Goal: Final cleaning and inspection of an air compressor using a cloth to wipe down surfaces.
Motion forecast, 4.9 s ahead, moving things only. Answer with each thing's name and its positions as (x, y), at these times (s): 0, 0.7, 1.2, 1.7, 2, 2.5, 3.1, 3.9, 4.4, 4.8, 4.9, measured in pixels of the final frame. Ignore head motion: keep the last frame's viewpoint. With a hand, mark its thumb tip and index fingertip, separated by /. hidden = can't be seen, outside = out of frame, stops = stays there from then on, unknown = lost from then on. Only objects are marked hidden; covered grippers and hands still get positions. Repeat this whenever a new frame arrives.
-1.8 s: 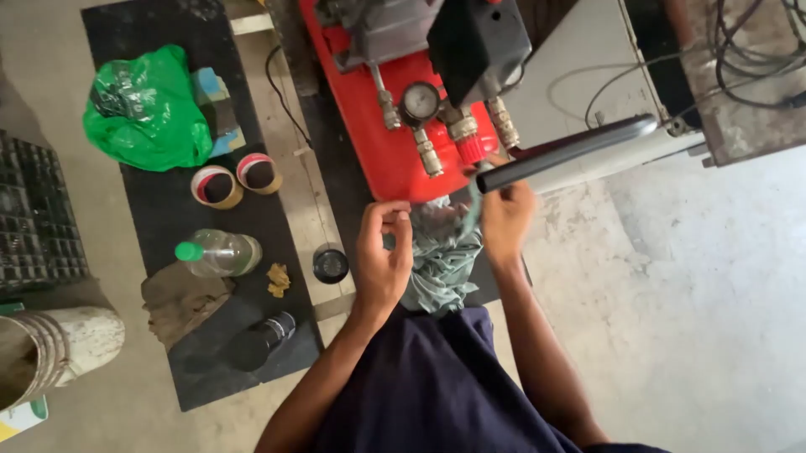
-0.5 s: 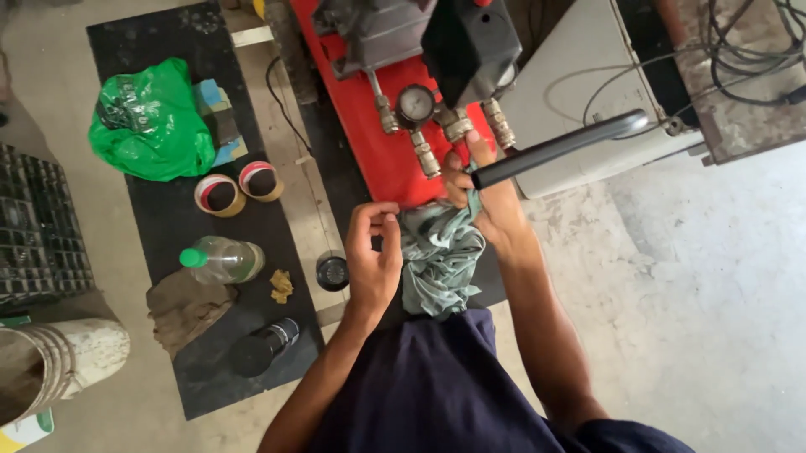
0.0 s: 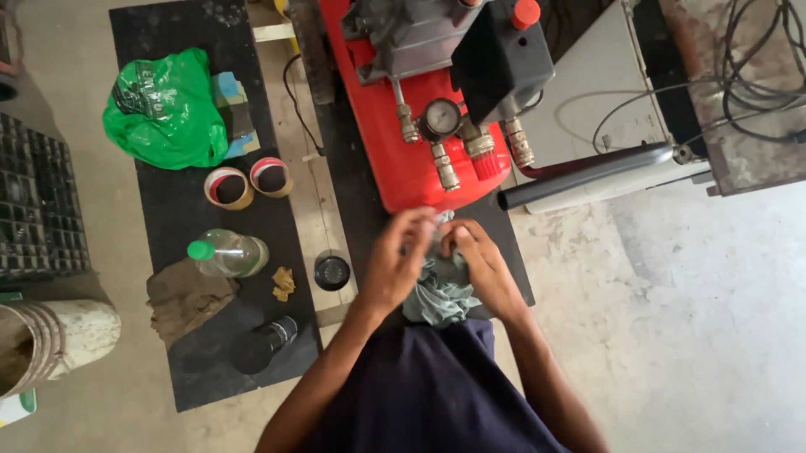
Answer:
pale green cloth: (441, 279) (460, 272) (471, 248) (450, 237) (451, 227) (441, 237) (448, 252) (470, 265) (475, 277) (473, 270) (470, 278)
left hand: (429, 227)/(431, 210) (459, 250)/(447, 224) (428, 224)/(435, 220) (411, 209)/(419, 203) (404, 198)/(413, 192) (405, 192)/(414, 186) (396, 199)/(401, 197) (386, 223)/(390, 214) (415, 236)/(422, 228) (401, 255)/(405, 247) (398, 259)/(402, 252)
right hand: (460, 228)/(437, 228) (484, 288)/(484, 280) (562, 229)/(553, 207) (485, 154)/(482, 148) (495, 150)/(471, 154) (472, 176)/(485, 171) (494, 151)/(534, 111) (545, 80)/(543, 27) (588, 70)/(527, 9) (558, 176)/(535, 170) (551, 210)/(531, 233)

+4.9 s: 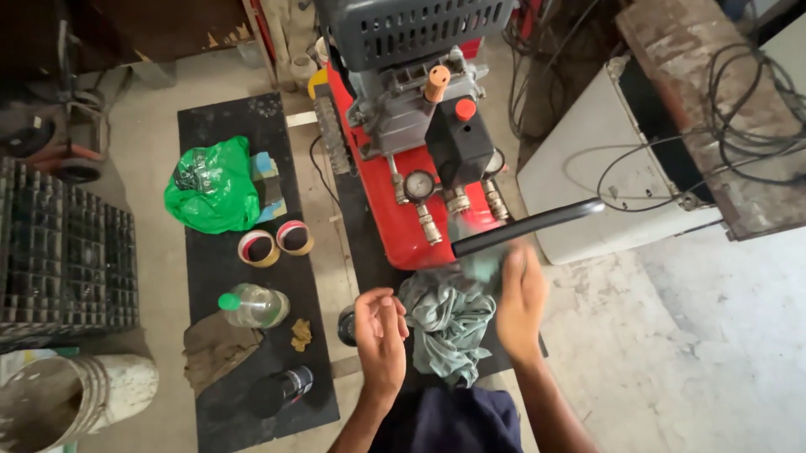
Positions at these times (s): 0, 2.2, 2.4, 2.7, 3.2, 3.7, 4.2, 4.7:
pale green cloth: (451, 317) (434, 329) (432, 319) (478, 325) (541, 204) (530, 90) (477, 64) (495, 56)
left hand: (387, 301)/(392, 296) (453, 297)/(430, 295) (438, 319)/(422, 314) (477, 333)/(455, 332) (559, 194)/(532, 215) (591, 157)/(581, 156) (550, 155)/(542, 153) (530, 118)/(522, 114)

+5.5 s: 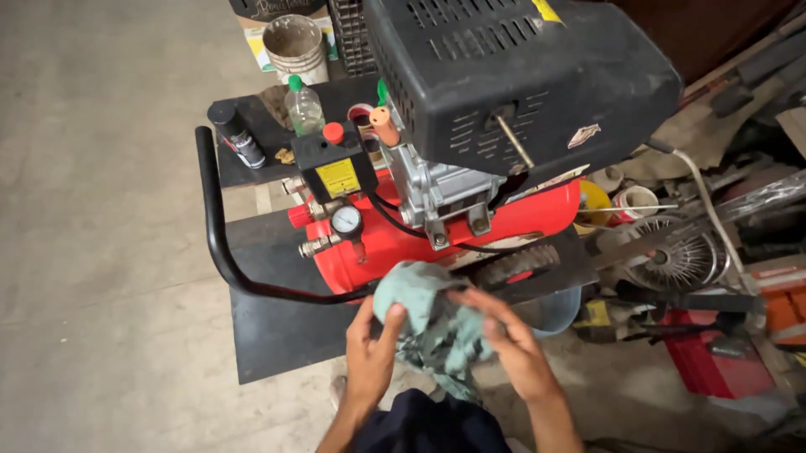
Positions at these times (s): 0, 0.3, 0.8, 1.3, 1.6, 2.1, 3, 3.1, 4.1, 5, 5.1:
pale green cloth: (431, 321) (413, 362) (407, 395) (481, 318) (451, 261) (443, 259) (457, 273) (454, 276) (436, 296) (412, 270) (412, 271)
left hand: (399, 310)/(402, 302) (390, 335)/(398, 362) (365, 334)/(373, 349) (437, 365)/(476, 377) (420, 345)/(494, 384) (428, 349)/(465, 361) (457, 353)/(506, 398) (448, 350)/(503, 406) (455, 385)/(494, 416) (430, 365)/(461, 387) (454, 377)/(486, 404)
right hand: (486, 325)/(472, 292) (426, 392)/(426, 334) (474, 412)/(467, 390) (494, 305)/(499, 277) (431, 251)/(451, 233) (434, 218)/(452, 207) (441, 236)/(464, 215) (437, 235)/(463, 217) (433, 230)/(444, 226) (372, 265)/(423, 281) (371, 266)/(416, 275)

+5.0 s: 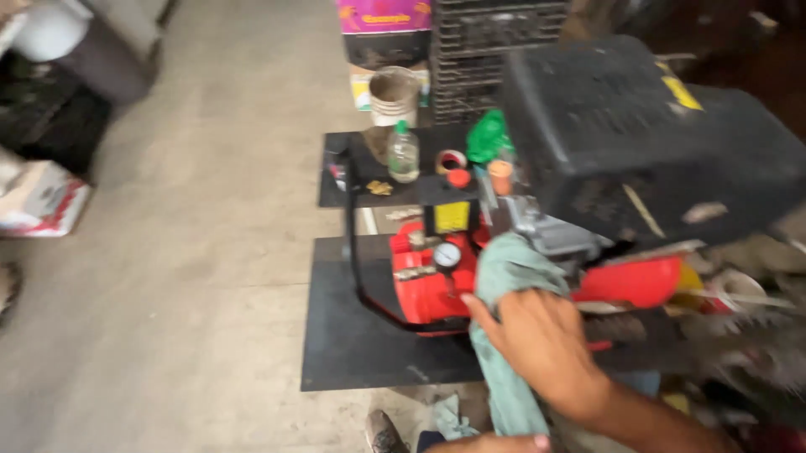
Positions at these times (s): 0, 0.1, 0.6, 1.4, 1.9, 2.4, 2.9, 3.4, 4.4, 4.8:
pale green cloth: (506, 315) (506, 315) (526, 311) (539, 319) (522, 321) (525, 321) (534, 329) (532, 330) (551, 339) (540, 325)
left hand: (517, 414)/(546, 445) (543, 432)/outside (556, 401)/outside (550, 409)/outside (524, 398)/(563, 446) (539, 411)/outside (545, 406)/outside (524, 386)/(560, 436) (561, 406)/outside (543, 390)/(574, 446)
right hand: (466, 302)/(512, 328) (465, 303)/(506, 320) (485, 274)/(535, 301) (508, 273)/(540, 275) (501, 258)/(540, 271) (504, 280)/(518, 278) (526, 284)/(545, 265) (534, 283)/(547, 276) (529, 309)/(540, 317) (511, 294)/(530, 290)

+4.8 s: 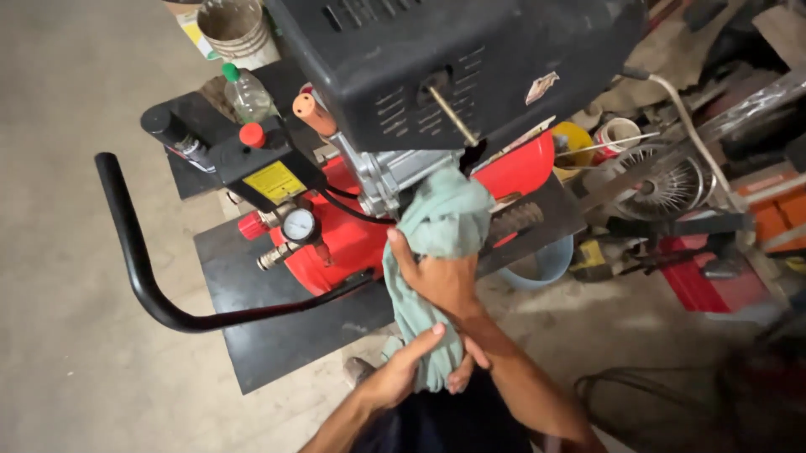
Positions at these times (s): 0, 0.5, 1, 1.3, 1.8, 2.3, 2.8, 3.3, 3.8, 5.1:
pale green cloth: (428, 258) (433, 269) (434, 274) (432, 279) (481, 303) (440, 292) (483, 275) (477, 270) (451, 285) (422, 274)
left hand: (444, 324)/(486, 361) (455, 326)/(493, 363) (459, 328)/(492, 362) (453, 332)/(488, 363) (500, 382)/(528, 414) (515, 366)/(547, 386) (582, 331)/(602, 343) (589, 358)/(601, 367) (538, 393)/(550, 406) (454, 356)/(471, 372)
right hand: (391, 237)/(413, 222) (401, 258)/(417, 251) (404, 258)/(420, 244) (409, 258)/(433, 248) (470, 262)/(481, 257) (405, 269)/(433, 265) (428, 234)/(420, 239) (451, 243)/(448, 234) (442, 254)/(431, 248) (412, 233)/(412, 231)

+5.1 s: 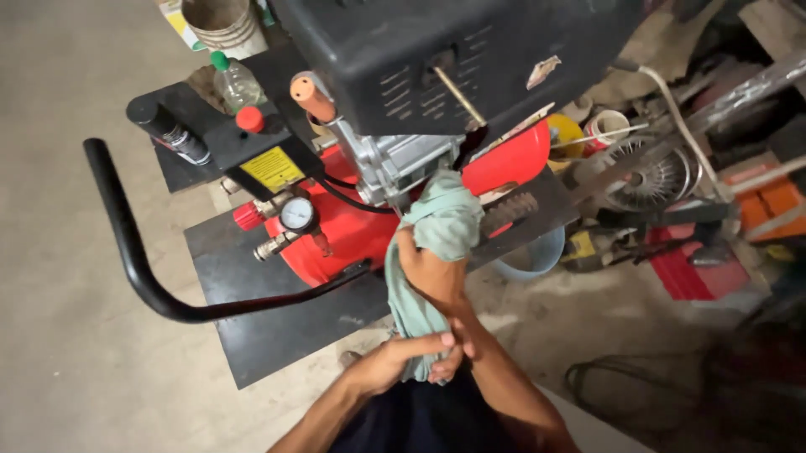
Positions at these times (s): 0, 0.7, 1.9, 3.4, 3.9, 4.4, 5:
pale green cloth: (426, 258) (416, 268) (436, 280) (441, 271) (445, 282) (456, 303) (533, 234)
left hand: (460, 338)/(476, 354) (442, 352)/(450, 373) (483, 386)/(467, 397) (520, 383)/(492, 398) (510, 384)/(484, 403) (461, 416)/(446, 414) (440, 312)/(435, 351)
right hand: (415, 217)/(415, 215) (404, 226)/(406, 228) (421, 252)/(424, 242) (434, 274)/(438, 268) (443, 274)/(449, 272) (503, 276)/(498, 278) (627, 207)/(633, 190)

